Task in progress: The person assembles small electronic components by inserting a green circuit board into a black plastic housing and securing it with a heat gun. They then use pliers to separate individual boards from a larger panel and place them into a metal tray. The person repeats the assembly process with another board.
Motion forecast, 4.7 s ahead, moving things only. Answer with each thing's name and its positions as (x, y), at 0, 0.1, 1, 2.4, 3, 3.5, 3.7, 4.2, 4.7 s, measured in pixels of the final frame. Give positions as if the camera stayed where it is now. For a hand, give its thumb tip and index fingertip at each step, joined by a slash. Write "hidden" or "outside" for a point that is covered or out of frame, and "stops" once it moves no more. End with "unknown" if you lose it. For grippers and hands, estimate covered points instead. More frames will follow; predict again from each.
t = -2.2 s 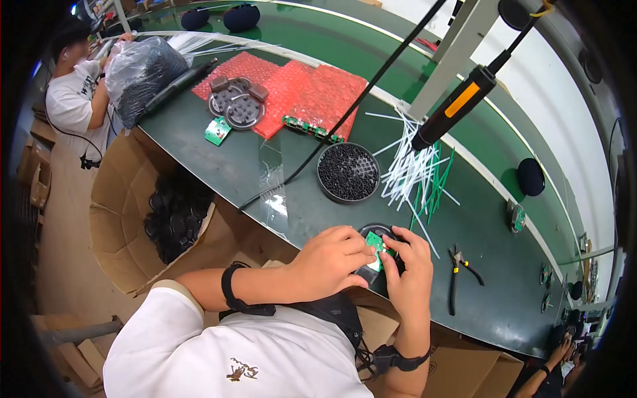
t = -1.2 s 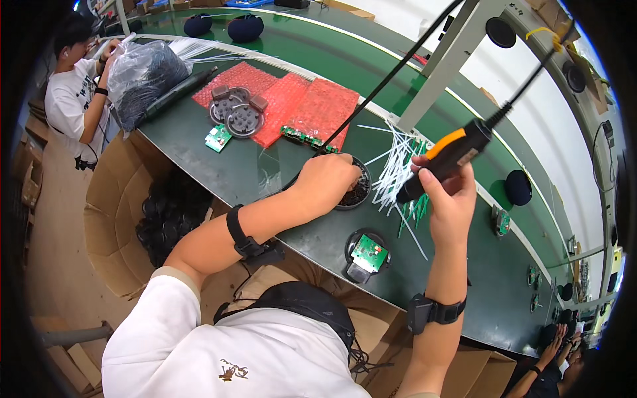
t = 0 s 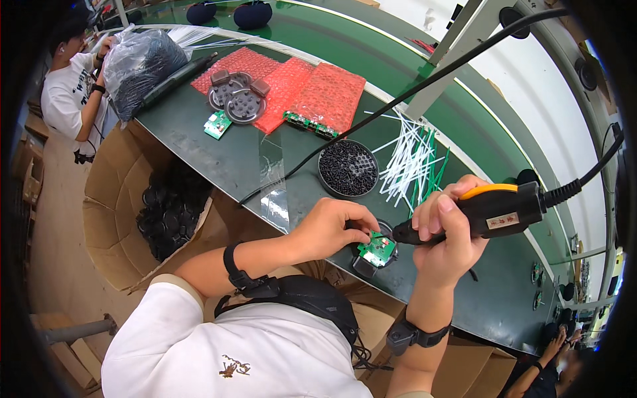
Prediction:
black and orange electric screwdriver: (476, 214) (474, 214) (465, 205) (454, 158) (453, 77) stops
round black housing with fitted green board: (376, 250) (376, 249) (377, 249) (374, 246) (371, 253) (497, 240) (504, 249) stops
green circuit board: (217, 124) (217, 124) (217, 124) (217, 124) (217, 124) (217, 124) (217, 124) (217, 124) (246, 101)
round black plastic housing: (245, 105) (245, 105) (245, 105) (245, 105) (245, 105) (245, 105) (245, 105) (245, 105) (258, 98)
left hand: (365, 239)/(375, 229) (366, 241)/(376, 228) (370, 247)/(381, 225) (363, 244)/(374, 213) (362, 256)/(379, 229) (365, 242)/(372, 232) (369, 245)/(374, 241) (237, 136)/(220, 118) (250, 111)/(238, 97)
right hand: (443, 196)/(459, 181) (443, 195)/(459, 180) (425, 188)/(445, 173) (420, 183)/(437, 177) (389, 246)/(396, 238) (506, 250)/(504, 251) (508, 261)/(509, 260) (429, 275)/(432, 267) (418, 275)/(417, 273)

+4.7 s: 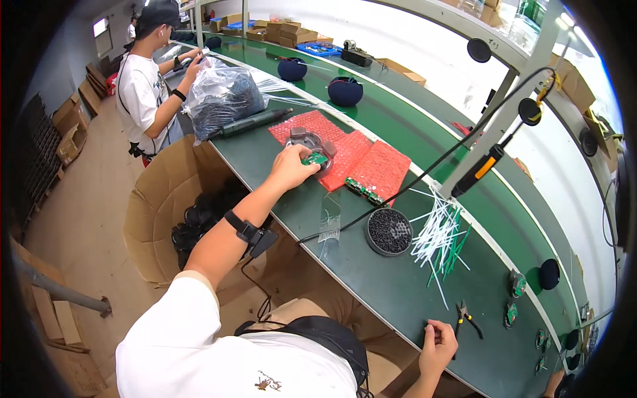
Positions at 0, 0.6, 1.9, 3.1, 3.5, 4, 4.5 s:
green circuit board: (316, 159) (316, 161) (378, 273) (411, 293) (401, 292) (403, 283) hidden
round black plastic housing: (322, 159) (326, 163) (398, 290) (392, 286) (396, 289) (400, 294) (404, 297)
left hand: (315, 168)/(306, 153) (318, 172)/(314, 154) (369, 293)/(392, 268) (387, 308)/(391, 278) (382, 320)/(403, 277) (385, 305)/(395, 287) (394, 300)/(403, 284)
right hand: (431, 326)/(430, 324) (430, 328)/(429, 324) (385, 321)/(411, 303) (415, 305)/(418, 289) (408, 301)/(409, 292) (408, 309)/(411, 285) (402, 305)/(411, 287)

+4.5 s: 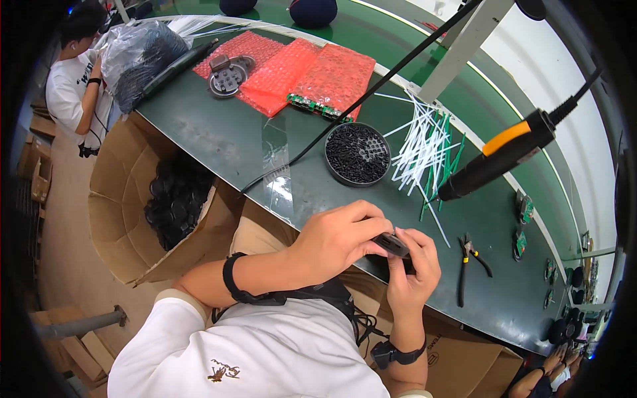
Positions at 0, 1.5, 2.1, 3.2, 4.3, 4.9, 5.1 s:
black and orange electric screwdriver: (498, 155) (498, 155) (498, 155) (498, 155) (498, 155) (452, 72) (477, 128)
left hand: (378, 251)/(386, 229) (377, 256)/(398, 235) (387, 257)/(400, 238) (382, 261)/(392, 243) (363, 265)/(377, 241) (367, 161)/(364, 154) (364, 151)/(362, 146)
right hand: (390, 251)/(399, 230) (386, 252)/(398, 240) (390, 255)/(402, 245) (389, 257)/(399, 248) (390, 257)/(399, 237) (428, 83)/(436, 72) (441, 122)/(447, 108)

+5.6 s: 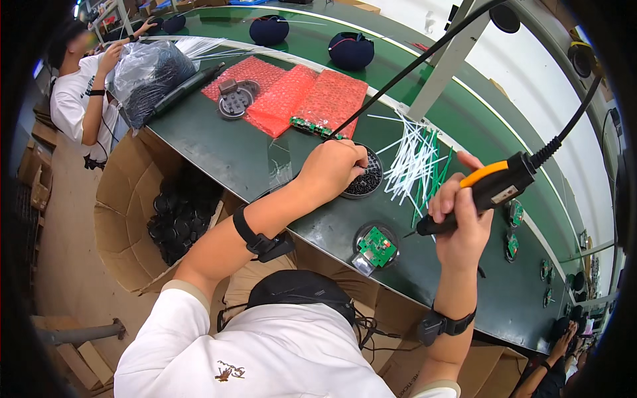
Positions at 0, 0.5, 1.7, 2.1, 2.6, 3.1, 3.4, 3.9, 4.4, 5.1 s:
black and orange electric screwdriver: (478, 192) (473, 194) (469, 206) (469, 204) (464, 218) (435, 96) stops
green circuit board: (376, 247) (376, 247) (377, 245) (376, 243) (372, 245) (391, 252) (504, 241) (525, 244) stops
round black plastic housing: (375, 248) (375, 248) (374, 246) (374, 244) (370, 247) (390, 252) (503, 243) (524, 247) stops
navy round speaker shell: (350, 51) (350, 51) (350, 51) (350, 51) (350, 51) (350, 51) (350, 51) (350, 51) (350, 51) (389, 29)
left hand: (359, 170)/(361, 162) (370, 231)/(374, 224) (373, 245)/(384, 225) (372, 244)/(383, 225) (370, 245)/(381, 224) (366, 246)/(378, 224) (366, 240)/(377, 225) (368, 246)/(371, 240) (341, 50)/(343, 41) (356, 55)/(344, 23)
right hand: (459, 188)/(461, 170) (446, 178)/(447, 167) (420, 179)/(433, 173) (419, 178)/(433, 173) (403, 194)/(422, 191) (406, 232)/(409, 225) (504, 251)/(500, 250) (521, 259)/(523, 259) (518, 257)/(517, 257) (514, 253)/(514, 253)

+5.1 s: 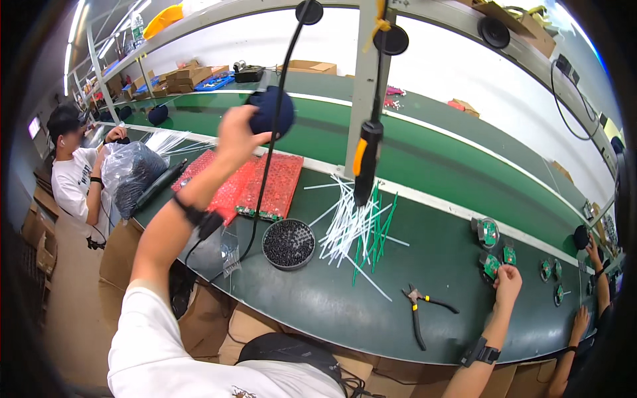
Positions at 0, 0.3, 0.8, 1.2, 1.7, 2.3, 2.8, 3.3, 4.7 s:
black and yellow cutting pliers: (420, 306) (420, 306) (420, 331) (365, 320) (363, 318) (414, 292) (414, 292) (414, 292) (364, 337)
navy round speaker shell: (270, 113) (202, 243) (332, 302) (322, 305) (316, 306) (316, 300) (451, 202) (454, 172) (454, 172)
navy round speaker shell: (236, 125) (236, 125) (236, 125) (236, 125) (236, 125) (236, 125) (236, 125) (263, 129) (323, 300)
white zip tie tail: hidden (186, 151) (382, 277) (394, 298) (400, 277) (312, 200) hidden hidden hidden
white zip tie tail: (265, 115) (265, 115) (265, 115) (265, 115) (265, 115) (265, 115) (265, 115) (288, 117) (393, 303)
left hand: (269, 138)/(253, 112) (204, 298)/(177, 251) (330, 330)/(343, 287) (341, 328)/(355, 294) (354, 301)/(352, 292) (303, 216)/(298, 212) (229, 204)/(229, 201) (255, 143)/(255, 122) (346, 330)/(358, 309)
right hand: (499, 266)/(500, 266) (432, 308)/(452, 281) (406, 334)/(420, 319) (362, 327)/(370, 310) (358, 322)/(366, 310) (328, 341)/(338, 301) (445, 231)/(470, 208) (443, 202)/(458, 179) (361, 346)/(370, 332)

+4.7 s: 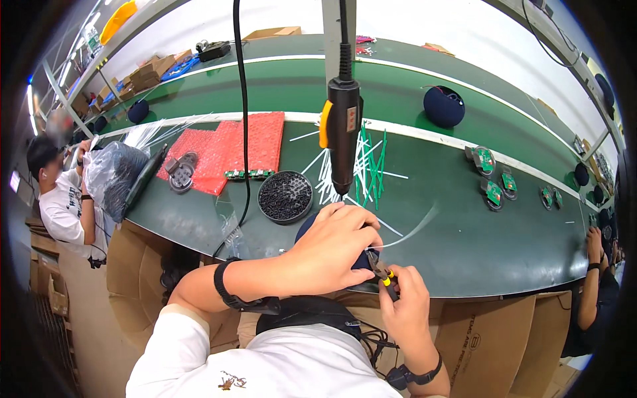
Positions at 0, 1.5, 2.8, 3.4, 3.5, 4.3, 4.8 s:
round black plastic housing: (180, 177) (180, 177) (180, 177) (180, 177) (180, 177) (261, 242) (293, 246)
black and yellow cutting pliers: (385, 278) (430, 225) stops
navy round speaker shell: (336, 244) (334, 247) (429, 100) (438, 103) stops
white zip tie tail: (410, 232) (337, 171) hidden hidden hidden hidden hidden
left hand: (366, 272)/(375, 245) (342, 192)/(335, 185) (290, 248)/(284, 247) (297, 246)/(288, 247) (268, 223)/(266, 220) (243, 232)/(237, 212) (247, 151)/(239, 154)
right hand: (383, 289)/(390, 272) (370, 279)/(383, 234) (428, 106)/(439, 90) (365, 275)/(363, 269) (358, 270)/(360, 266) (359, 267)/(361, 265) (358, 263)/(359, 261)

